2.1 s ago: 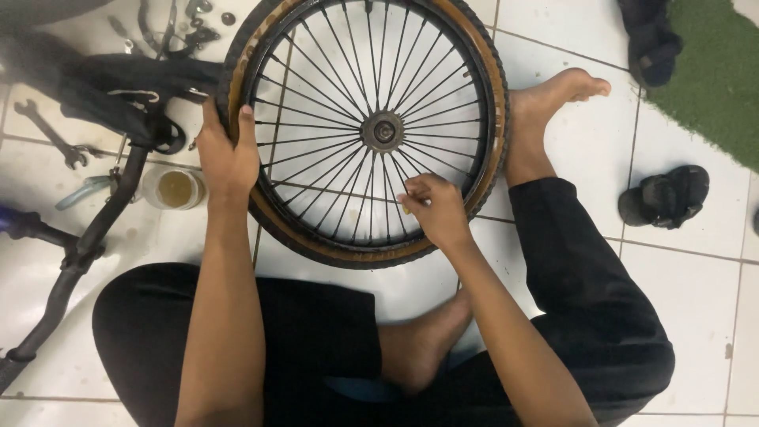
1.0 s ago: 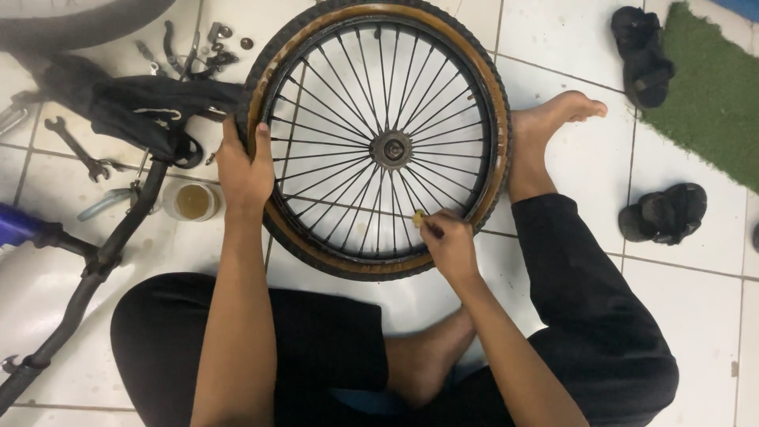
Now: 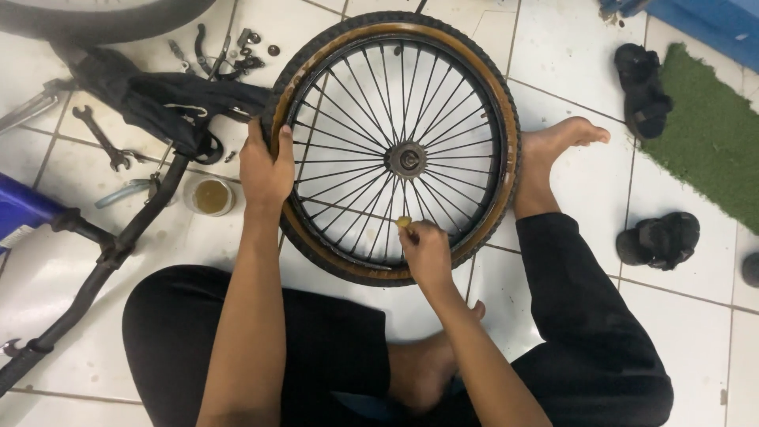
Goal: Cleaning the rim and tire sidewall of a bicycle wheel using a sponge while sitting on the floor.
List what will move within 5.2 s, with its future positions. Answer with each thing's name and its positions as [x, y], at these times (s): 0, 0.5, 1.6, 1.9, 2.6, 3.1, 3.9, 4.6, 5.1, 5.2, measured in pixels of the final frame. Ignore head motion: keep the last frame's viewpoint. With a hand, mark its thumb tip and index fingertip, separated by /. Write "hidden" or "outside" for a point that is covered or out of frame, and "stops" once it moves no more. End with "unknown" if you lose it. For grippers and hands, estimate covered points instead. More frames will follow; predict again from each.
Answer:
small yellow sponge: [404, 222] [406, 192] [387, 199] [373, 236] [375, 247] [385, 209] [347, 223] [356, 188] [328, 203] [325, 204]
right hand: [400, 231]/[405, 233] [406, 201]/[409, 201] [391, 203]/[382, 196] [376, 247]/[367, 242] [376, 259]/[374, 259] [383, 218]/[379, 215] [346, 232]/[345, 228] [361, 201]/[357, 196] [325, 215]/[322, 211] [324, 217]/[321, 213]

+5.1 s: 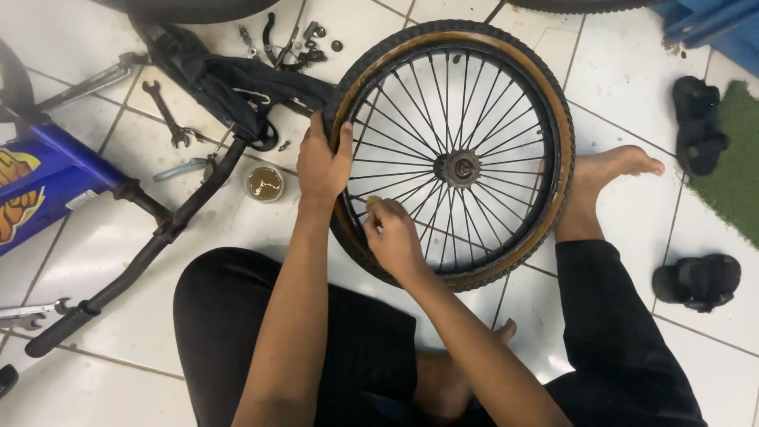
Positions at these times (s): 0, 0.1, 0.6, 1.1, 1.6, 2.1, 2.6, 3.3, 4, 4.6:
small yellow sponge: [374, 203] [370, 204] [405, 189] [420, 165] [359, 174] [427, 170] [422, 155] [384, 157] [403, 148] [418, 141]
left hand: [346, 124]/[325, 115] [346, 124]/[325, 115] [349, 125]/[325, 114] [344, 123]/[330, 115] [340, 120]/[326, 117] [349, 121]/[329, 120] [347, 127]/[322, 139] [340, 142]/[322, 159] [342, 141]/[325, 158] [352, 123]/[325, 109]
right hand: [370, 215]/[367, 210] [368, 217]/[365, 212] [405, 201]/[401, 195] [418, 177]/[416, 169] [351, 190]/[347, 181] [417, 183]/[414, 174] [414, 170]/[410, 157] [373, 167]/[370, 155] [371, 169]/[370, 156] [420, 156]/[414, 144]

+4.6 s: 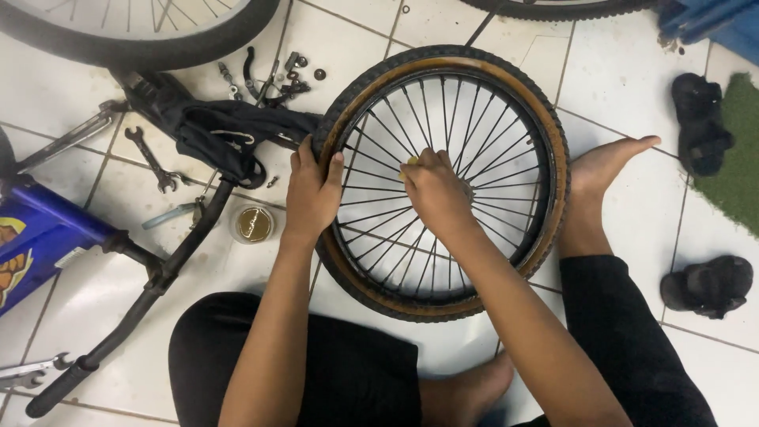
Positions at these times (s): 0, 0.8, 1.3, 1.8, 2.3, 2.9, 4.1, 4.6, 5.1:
small yellow sponge: [409, 166] [361, 148] [415, 167] [417, 157] [386, 134] [405, 151] [409, 110] [442, 149] [284, 203]
left hand: [337, 155]/[309, 140] [343, 153]/[315, 140] [322, 155]/[314, 138] [330, 160]/[309, 147] [335, 150]/[312, 150] [333, 153]/[317, 155] [336, 147]/[322, 160] [337, 152]/[322, 162] [249, 173]/[228, 157]
right hand: [412, 182]/[404, 169] [364, 153]/[358, 151] [428, 175]/[416, 177] [423, 165]/[417, 159] [390, 139]/[383, 131] [416, 153]/[405, 156] [410, 103]/[410, 105] [450, 151]/[451, 149] [291, 209]/[280, 197]

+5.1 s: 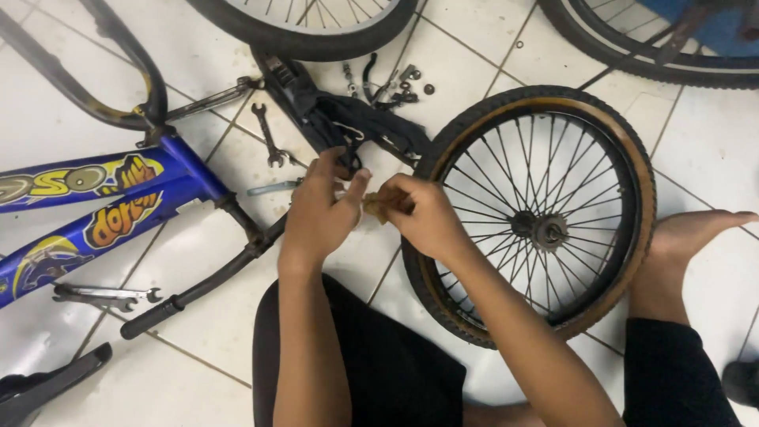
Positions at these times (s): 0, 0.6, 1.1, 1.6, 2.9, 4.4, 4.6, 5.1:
small yellow sponge: [376, 205] [346, 226] stops
dark cloth rag: [346, 121] [344, 127] [404, 91] [559, 100] [567, 138] [568, 139] [525, 131] [546, 138]
left hand: [367, 173]/[342, 155] [329, 173]/[313, 156] [361, 177]/[356, 150] [427, 174]/[426, 169] [421, 180]/[421, 167] stops
right hand: [381, 213]/[375, 200] [327, 146]/[325, 95] [419, 102]/[422, 66] [568, 123]/[576, 76] [571, 137]/[575, 117] [570, 139]/[576, 123] [511, 148]/[510, 126] [546, 140]/[548, 121]

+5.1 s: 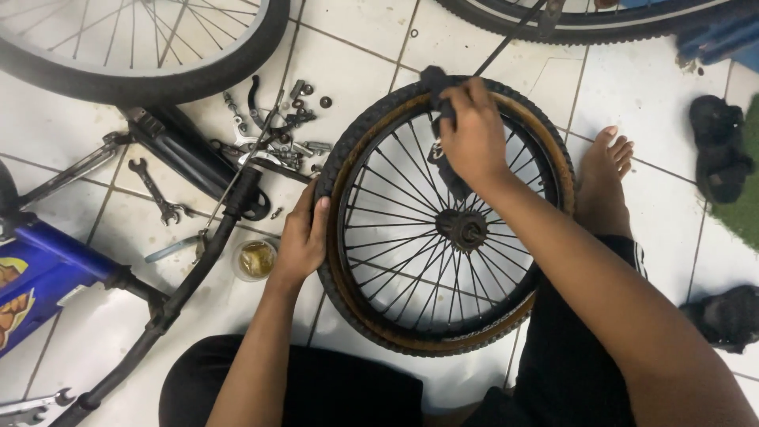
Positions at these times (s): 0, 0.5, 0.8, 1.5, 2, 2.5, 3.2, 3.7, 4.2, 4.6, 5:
dark cloth rag: [444, 119] [397, 122] [459, 113] [408, 121] [418, 120] [425, 112] [402, 125] [423, 102] [417, 109] [437, 181] [447, 180]
left hand: [321, 195]/[323, 173] [322, 194]/[322, 173] [321, 195]/[321, 173] [322, 195]/[323, 172] [325, 193]/[324, 170] [351, 259]/[329, 203] [317, 188]/[318, 181] [318, 186]/[320, 176] [322, 187]/[320, 174] [325, 189]/[320, 171] [320, 197]/[320, 185]
right hand: [450, 118]/[445, 99] [407, 145]/[390, 128] [457, 117]/[456, 98] [404, 142]/[397, 126] [413, 144]/[409, 126] [426, 128]/[422, 99] [401, 140]/[390, 109] [436, 117]/[426, 92] [427, 121]/[412, 96] [370, 189]/[343, 177] [374, 172]/[352, 156]

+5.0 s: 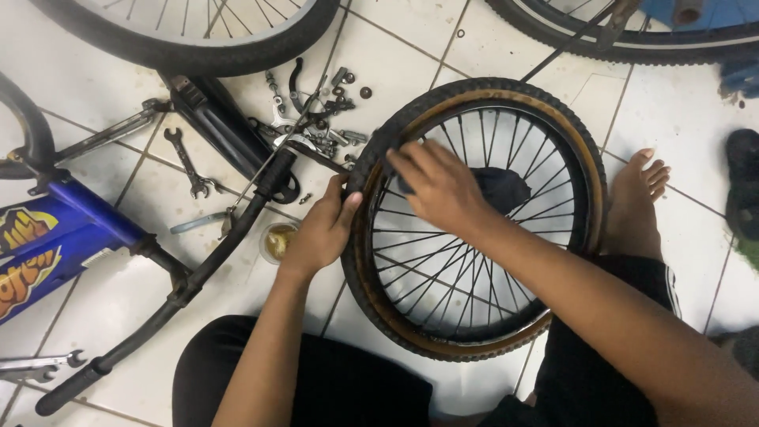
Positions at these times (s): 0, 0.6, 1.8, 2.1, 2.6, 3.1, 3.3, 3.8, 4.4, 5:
dark cloth rag: [480, 187] [469, 192] [468, 188] [460, 121] [452, 160] [478, 192] [450, 132] [465, 173] [461, 154] [443, 124]
left hand: [354, 191]/[352, 181] [351, 181]/[357, 177] [352, 183]/[344, 161] [354, 201]/[345, 180] [365, 196]/[348, 152] [360, 196]/[352, 168] [360, 232]/[345, 177] [363, 249]/[352, 199] [359, 244]/[351, 203] [349, 256]/[337, 198]
right hand: [407, 173]/[388, 155] [387, 197]/[363, 186] [387, 186]/[369, 180] [463, 119]/[455, 98] [421, 152]/[407, 137] [398, 181]/[382, 173] [453, 131]/[445, 114] [414, 162]/[404, 144] [436, 147]/[428, 125] [443, 140]/[438, 114]

